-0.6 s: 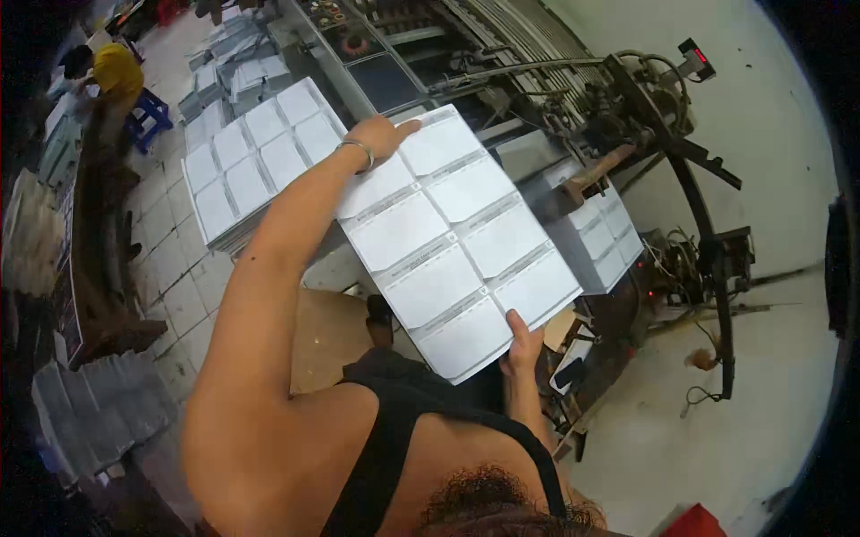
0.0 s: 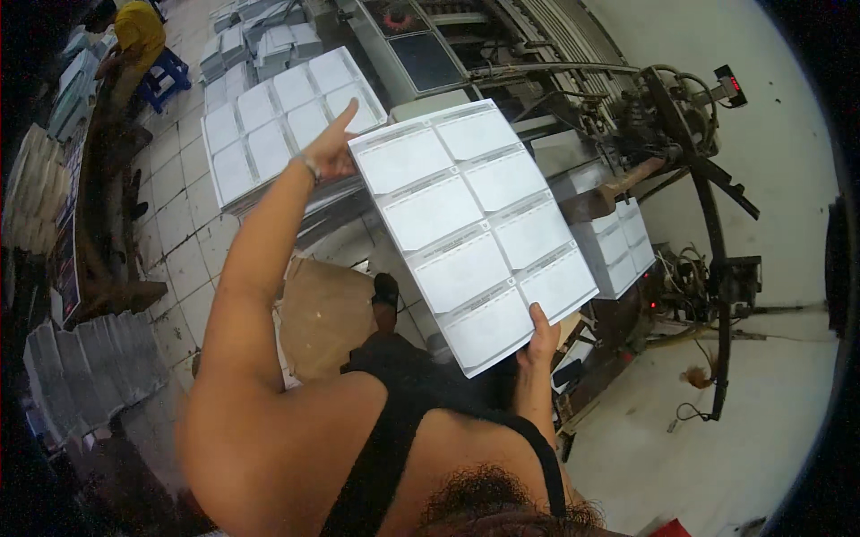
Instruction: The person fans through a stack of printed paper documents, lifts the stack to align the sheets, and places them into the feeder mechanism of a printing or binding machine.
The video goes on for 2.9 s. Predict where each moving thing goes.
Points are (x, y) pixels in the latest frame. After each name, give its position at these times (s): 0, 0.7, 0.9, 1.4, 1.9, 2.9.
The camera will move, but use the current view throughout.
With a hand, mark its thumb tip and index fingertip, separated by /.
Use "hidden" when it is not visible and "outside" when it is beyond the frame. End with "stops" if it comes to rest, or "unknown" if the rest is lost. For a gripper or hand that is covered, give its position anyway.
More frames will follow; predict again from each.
stack of printed white paper sheets: (480, 226) (481, 224) (478, 224) (587, 246) (619, 429) (591, 462)
left hand: (357, 102)/(379, 144) (356, 134)/(368, 142) (348, 130)/(364, 132) (367, 77)/(414, 70) (634, 299)/(635, 312) (605, 353)/(601, 363)
right hand: (536, 306)/(542, 292) (536, 307)/(535, 295) (541, 300)/(539, 286) (618, 361)/(630, 334) (588, 522)/(597, 503) outside

